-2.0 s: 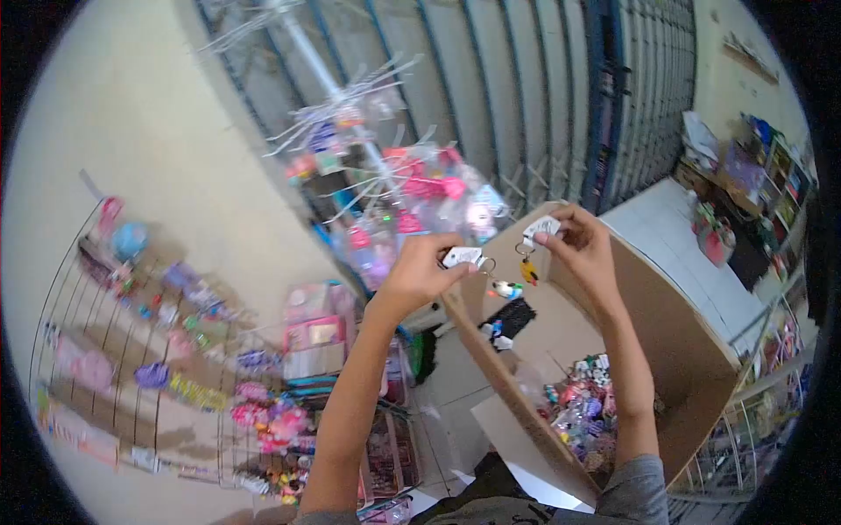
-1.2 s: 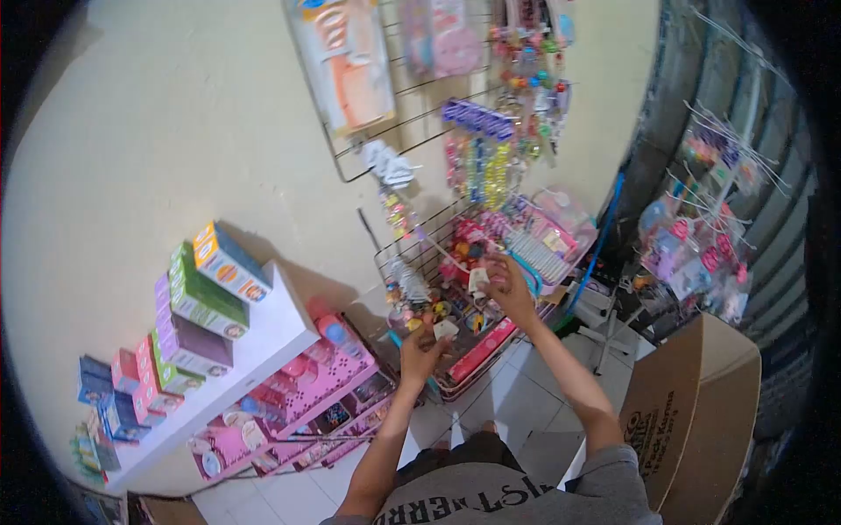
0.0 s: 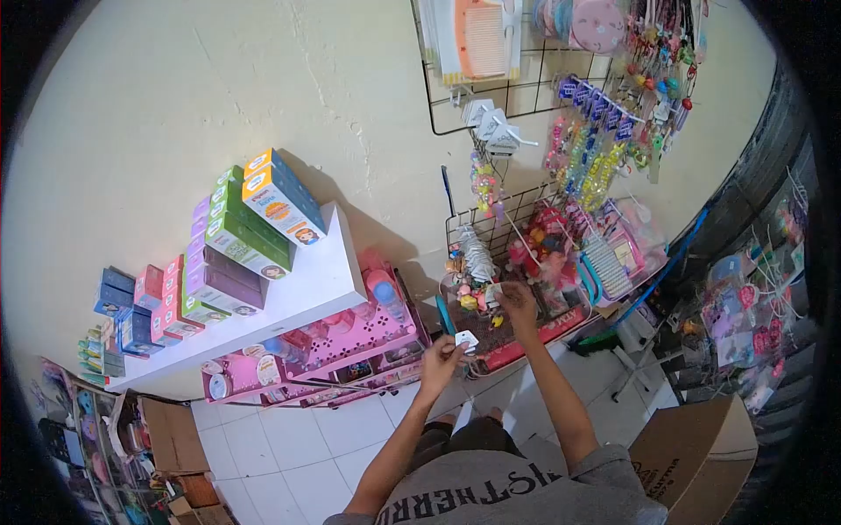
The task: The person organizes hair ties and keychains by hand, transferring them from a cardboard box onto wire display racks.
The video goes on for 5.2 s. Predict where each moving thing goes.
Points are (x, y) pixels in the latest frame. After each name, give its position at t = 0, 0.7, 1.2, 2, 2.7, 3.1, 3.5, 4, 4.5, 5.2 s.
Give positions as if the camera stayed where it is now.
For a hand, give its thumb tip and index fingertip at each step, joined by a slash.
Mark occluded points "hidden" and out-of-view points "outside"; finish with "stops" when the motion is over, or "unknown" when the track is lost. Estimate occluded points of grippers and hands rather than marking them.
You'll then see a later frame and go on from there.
white and teal charm keychain: (467, 349) (490, 302) (487, 289) hidden hidden hidden hidden hidden hidden hidden
orange charm keychain: hidden hidden hidden hidden (629, 524) (636, 524) (691, 513) hidden (759, 387) (490, 325)
brown hair ties on pink card: hidden hidden hidden hidden hidden outside outside hidden hidden (629, 354)
left hand: (463, 345)/(462, 345) (487, 300)/(482, 300) (487, 286)/(480, 288) (728, 419)/(724, 410) (633, 520)/(640, 517) (635, 524)/(641, 520) (691, 513)/(694, 510) unknown
right hand: (496, 296)/(501, 286) (486, 265)/(492, 262) (493, 273)/(497, 266) unknown

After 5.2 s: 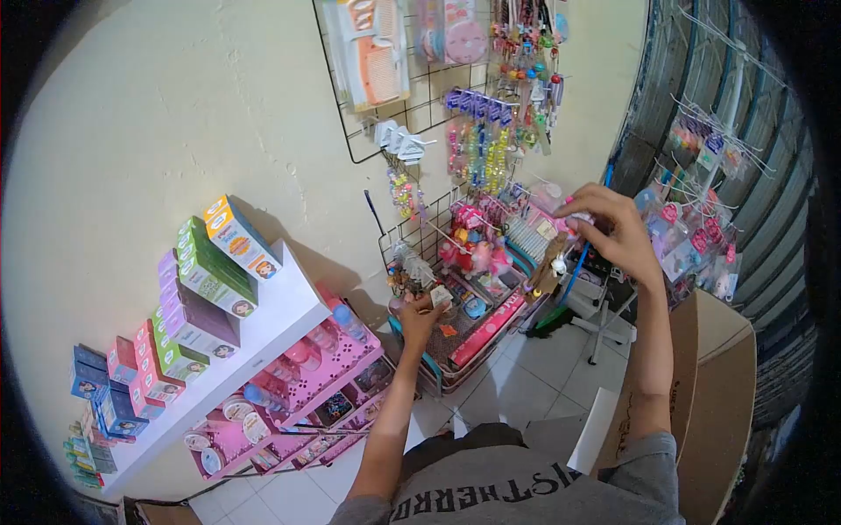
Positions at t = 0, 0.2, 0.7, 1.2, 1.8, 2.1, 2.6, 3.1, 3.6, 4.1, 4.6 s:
brown hair ties on pink card: (557, 256) (548, 265) (563, 252) (595, 185) (611, 117) (604, 120) (571, 182) (568, 262) (538, 250) (519, 238) (512, 231)
left hand: (444, 304)/(438, 298) (438, 295)/(433, 292) (429, 278)/(422, 281) (434, 288)/(417, 286) (559, 173)/(553, 162) (608, 134)/(600, 98) (573, 169)/(573, 168) (568, 262)/(568, 261) (538, 256)/(536, 259) (521, 250)/(522, 250) (514, 253)/(519, 252)
right hand: (580, 224)/(567, 212) (577, 238)/(565, 221) (580, 241)/(578, 198) (599, 177)/(599, 151) (613, 99)/(616, 93) (606, 109)/(608, 102) (582, 161)/(575, 154) (573, 241)/(568, 243) (535, 234)/(530, 230) (525, 231)/(523, 214) (513, 227)/(517, 207)

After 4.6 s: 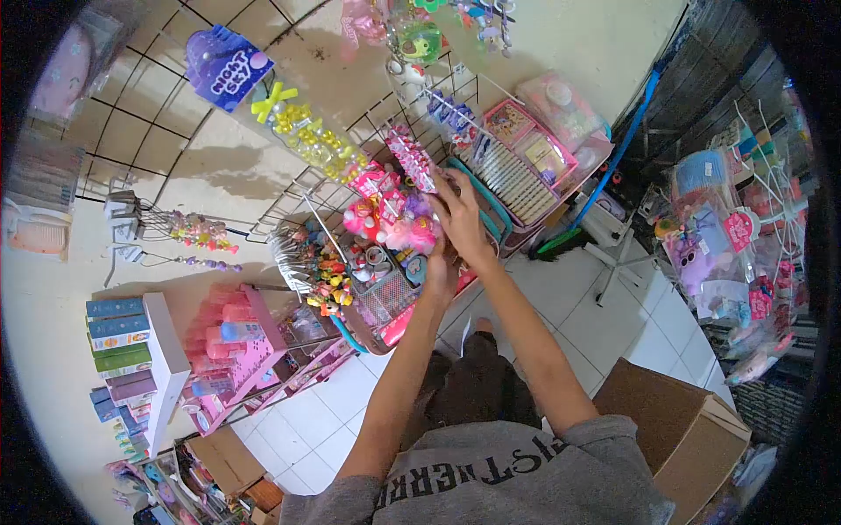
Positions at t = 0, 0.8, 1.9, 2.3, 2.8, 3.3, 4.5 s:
panda keychain: hidden hidden (607, 456) (607, 458) outside (262, 478) (310, 307)
black and yellow figure keychain: hidden hidden (608, 490) (632, 519) hidden outside (323, 332)
left hand: (444, 231)/(458, 223) (525, 367)/(535, 360) (610, 451)/(626, 443) (613, 455)/(624, 449) (694, 521)/(706, 518) (250, 482)/(219, 448) (306, 302)/(297, 295)
right hand: (432, 199)/(436, 167) (603, 454)/(634, 416) (603, 491)/(614, 491) (637, 521)/(635, 514) unknown

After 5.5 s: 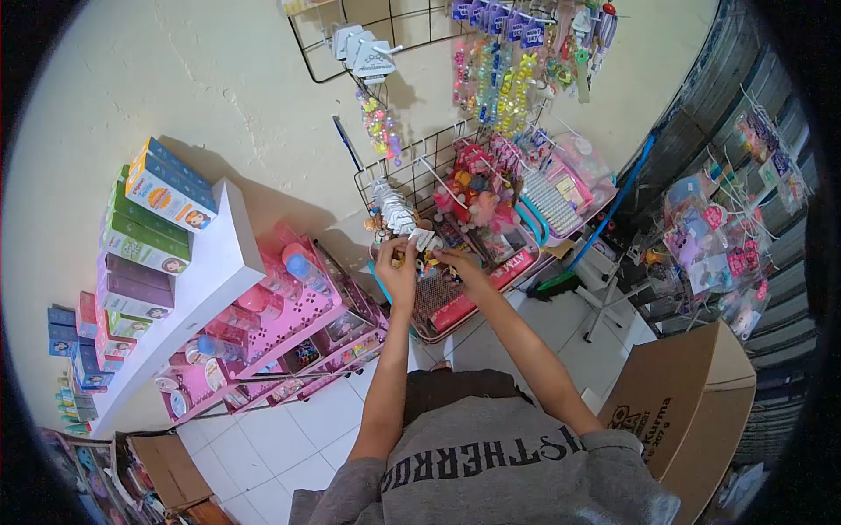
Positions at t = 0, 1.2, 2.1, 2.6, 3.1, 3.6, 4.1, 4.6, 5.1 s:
dark green charm keychain: (632, 461) (632, 461) (648, 478) (708, 464) (766, 337) (563, 275) (475, 291) (450, 330) (451, 320)
turquoise charm keychain: hidden hidden hidden (692, 444) (749, 316) (514, 305) (400, 319) (402, 324) (435, 339)
left hand: (411, 241)/(405, 242) (688, 293)/(682, 281) (603, 446)/(611, 442) (682, 451)/(679, 439) (737, 311)/(740, 295) (531, 304)/(531, 300) (432, 303)/(434, 290) (424, 312)/(425, 301) (438, 324)/(442, 319)
right hand: (438, 252)/(433, 257) (738, 443)/(743, 430) (651, 477)/(649, 478) (713, 468)/(717, 455) (778, 329)/(775, 315) (584, 247)/(560, 235) (494, 285)/(484, 258) (465, 341)/(463, 295) (448, 328)/(447, 312)

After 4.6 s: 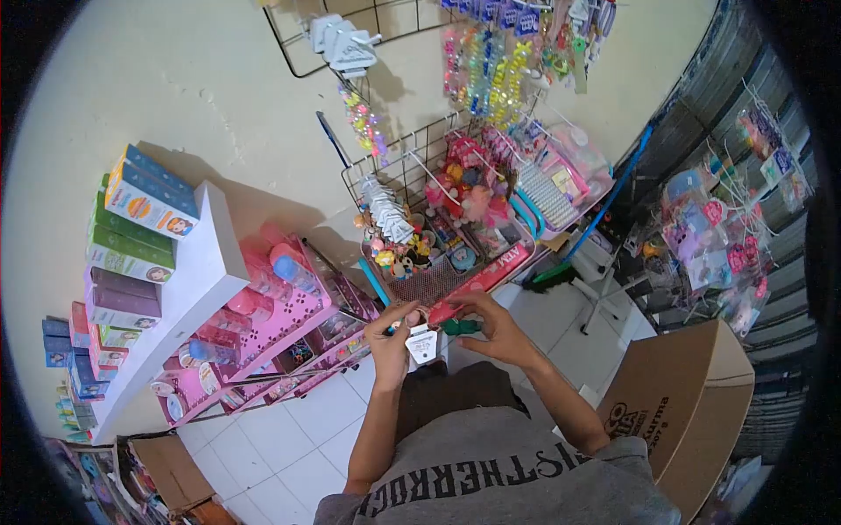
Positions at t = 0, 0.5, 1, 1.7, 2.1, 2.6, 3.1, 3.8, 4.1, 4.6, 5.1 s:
dark green charm keychain: (442, 333) (443, 321) (418, 252) hidden hidden hidden hidden hidden hidden hidden hidden
turquoise charm keychain: (392, 329) (426, 343) (391, 336) (393, 305) (415, 274) (417, 262) hidden hidden hidden hidden hidden
pink bunny keychain: hidden hidden hidden hidden hidden hidden hidden hidden (632, 447) (680, 473) (685, 466)
small tan and pink figure keychain: hidden hidden hidden hidden hidden hidden hidden hidden hidden (597, 448) (638, 445)
left hand: (415, 315)/(415, 304) (430, 325)/(434, 320) (399, 329)/(390, 307) (410, 326)/(414, 298) (422, 307)/(426, 281) (417, 280)/(415, 252) (429, 282)/(409, 272) (678, 418)/(675, 415) (632, 437)/(633, 427) (606, 453)/(605, 453) (648, 445)/(641, 445)
right hand: (458, 344)/(455, 297) (441, 329)/(439, 313) (420, 257)/(415, 260) (425, 241)/(433, 237) (413, 260)/(410, 259) (398, 242)/(413, 240) (727, 360)/(719, 343) (616, 437)/(619, 436) (637, 454)/(636, 455) (689, 482)/(689, 478) (704, 472)/(700, 467)

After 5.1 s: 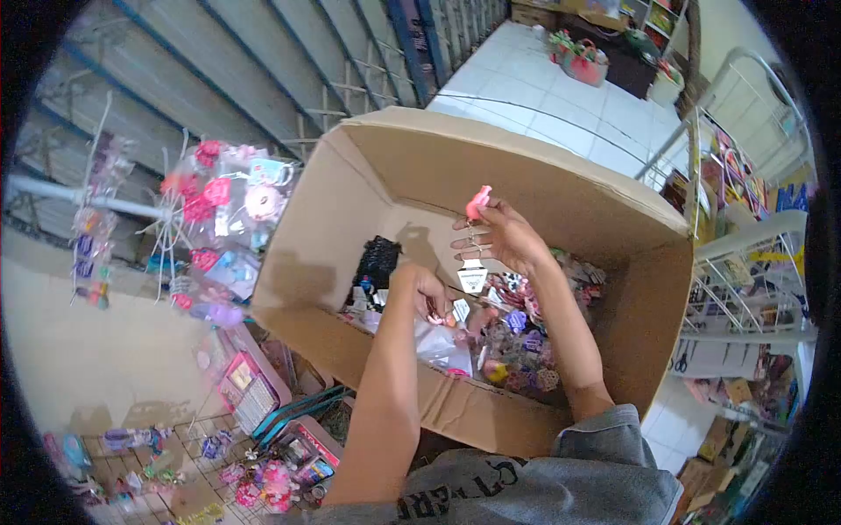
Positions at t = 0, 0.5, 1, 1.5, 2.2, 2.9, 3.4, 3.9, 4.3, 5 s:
pink bunny keychain: (476, 232) (288, 288) outside outside outside outside outside hidden hidden hidden
small tan and pink figure keychain: (449, 316) (283, 364) outside outside outside outside outside hidden hidden hidden
left hand: (441, 320)/(447, 319) (259, 388)/(266, 352) outside outside outside outside outside (328, 511)/(326, 511) (238, 436)/(224, 430) (477, 311)/(483, 302)
right hand: (480, 206)/(475, 204) (251, 269)/(245, 299) outside outside outside outside outside (274, 521)/(263, 504) (423, 273)/(418, 260) (520, 266)/(520, 257)

